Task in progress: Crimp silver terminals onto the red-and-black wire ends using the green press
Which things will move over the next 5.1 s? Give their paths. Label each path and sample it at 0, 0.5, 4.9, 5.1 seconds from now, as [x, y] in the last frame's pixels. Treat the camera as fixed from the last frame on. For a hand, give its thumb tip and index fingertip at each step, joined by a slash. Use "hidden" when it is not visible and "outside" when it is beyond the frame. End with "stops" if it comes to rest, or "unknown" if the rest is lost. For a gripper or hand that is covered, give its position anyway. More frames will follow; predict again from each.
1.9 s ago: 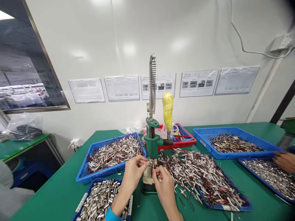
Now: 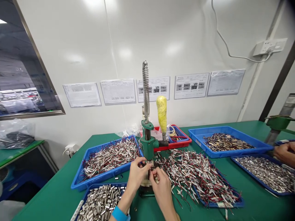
left hand: [151, 163]/[149, 165] [151, 164]/[150, 166] [104, 194]/[106, 200] [103, 191]/[102, 199]
right hand: [151, 171]/[153, 178] [171, 154]/[167, 154] unknown

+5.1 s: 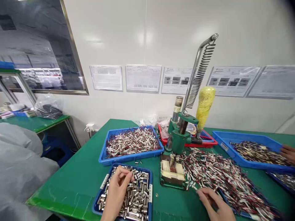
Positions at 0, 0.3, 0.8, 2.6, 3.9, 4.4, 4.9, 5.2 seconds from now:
red-and-black wire with white sleeve: [195, 189] [177, 169] [174, 162] [176, 163] [178, 181] hidden hidden hidden
red-and-black wire with white sleeve: hidden hidden hidden hidden hidden hidden [202, 191] [179, 161]
small silver terminal: [131, 173] [135, 171] [148, 168] [176, 158] [174, 169] hidden hidden hidden
small silver terminal: hidden hidden hidden hidden hidden hidden [146, 173] [153, 168]
left hand: [133, 171]/[130, 178] [135, 172]/[133, 168] [150, 166]/[147, 166] [177, 160]/[171, 152] [173, 161]/[174, 163] [145, 168]/[147, 167] [143, 173]/[145, 176] [152, 168]/[152, 168]
right hand: [197, 192]/[197, 194] [181, 171]/[178, 174] [175, 162]/[177, 171] [217, 128]/[204, 131] [207, 194]/[202, 189] unknown

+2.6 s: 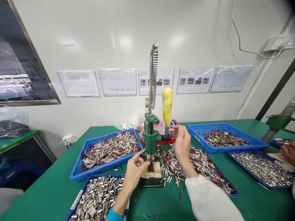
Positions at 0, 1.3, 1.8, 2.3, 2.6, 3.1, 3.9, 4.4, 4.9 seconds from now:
yellow-wrapped press lever: [167, 106] [167, 106] [167, 106] [167, 106] [167, 106] [167, 106] [167, 106] [182, 118] [167, 105]
red-and-black wire with white sleeve: [151, 163] [142, 182] hidden hidden hidden hidden hidden hidden hidden
red-and-black wire with white sleeve: hidden hidden hidden [173, 185] [153, 161] [149, 162] [151, 163] stops
small silver terminal: [150, 158] [140, 171] hidden hidden hidden hidden hidden hidden hidden
small silver terminal: hidden hidden hidden [123, 180] [127, 174] [148, 156] [151, 157] stops
left hand: [150, 160]/[147, 153] [138, 164]/[141, 165] [118, 176]/[121, 174] [120, 180]/[122, 183] [128, 174]/[128, 174] [148, 156]/[148, 156] [151, 157]/[151, 157] [148, 158]/[148, 155] [151, 155]/[151, 159]
right hand: [179, 124]/[171, 128] [179, 187]/[177, 183] unknown

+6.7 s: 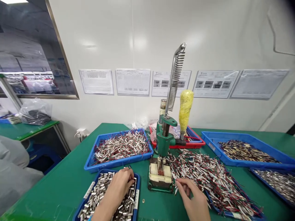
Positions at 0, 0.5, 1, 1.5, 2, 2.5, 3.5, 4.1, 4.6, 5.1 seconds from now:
red-and-black wire with white sleeve: [175, 179] [161, 163] [161, 163] [163, 164] [163, 164] [163, 167] [164, 175] hidden hidden hidden
red-and-black wire with white sleeve: hidden hidden hidden hidden hidden hidden hidden [184, 183] [185, 184] [177, 185]
small silver terminal: [134, 179] [145, 163] [161, 159] [163, 159] [163, 159] [162, 161] [163, 165] hidden hidden hidden
left hand: [130, 179]/[133, 180] [145, 162]/[145, 162] [163, 158]/[160, 161] [163, 158]/[162, 160] [163, 158]/[161, 163] [162, 161]/[159, 154] [166, 161]/[166, 164] [138, 160]/[136, 154] [127, 177]/[131, 179] [134, 179]/[136, 179]
right hand: [176, 182]/[177, 183] [161, 163]/[164, 173] [161, 165]/[163, 173] [162, 166]/[163, 173] [162, 165]/[163, 173] [194, 131]/[185, 134] [180, 187]/[178, 189] [186, 187]/[185, 186] [187, 187]/[187, 188] [180, 184]/[181, 187]

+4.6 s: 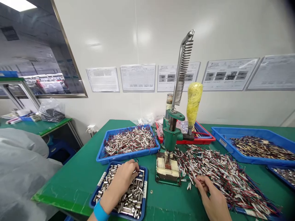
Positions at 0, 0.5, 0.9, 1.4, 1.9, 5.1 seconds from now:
red-and-black wire with white sleeve: [193, 180] [185, 180] [170, 159] [167, 160] [169, 158] hidden
small silver terminal: hidden [142, 174] [148, 168] [166, 151] [169, 155] hidden
left hand: [135, 170]/[139, 172] [142, 172]/[143, 173] [150, 165]/[149, 166] [166, 151]/[166, 150] [168, 154]/[168, 158] [142, 171]/[143, 171]
right hand: [195, 182]/[195, 183] [188, 179]/[189, 182] [171, 159]/[171, 166] [169, 160]/[171, 170] [170, 161]/[171, 170] [187, 181]/[186, 179]

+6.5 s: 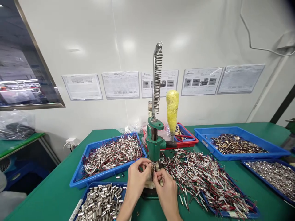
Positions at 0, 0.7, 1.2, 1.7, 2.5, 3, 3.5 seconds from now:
yellow-wrapped press lever: [172, 109] [172, 109] [172, 109] [194, 130] [173, 110] stops
red-and-black wire with white sleeve: [154, 170] [155, 170] [156, 170] [154, 175] [157, 172] [151, 196] hidden
small silver terminal: [152, 163] [155, 165] [156, 165] [154, 168] [156, 166] [151, 181] hidden
left hand: [150, 164]/[151, 164] [154, 165]/[154, 166] [156, 164]/[155, 168] [150, 172]/[147, 161] [158, 164]/[154, 174] [150, 178]/[155, 183] [118, 176]/[121, 168]
right hand: [155, 172]/[156, 179] [155, 173]/[156, 180] [159, 172]/[159, 177] [207, 114]/[175, 120] [172, 194]/[174, 199] [179, 193]/[178, 195] [179, 195]/[179, 197]

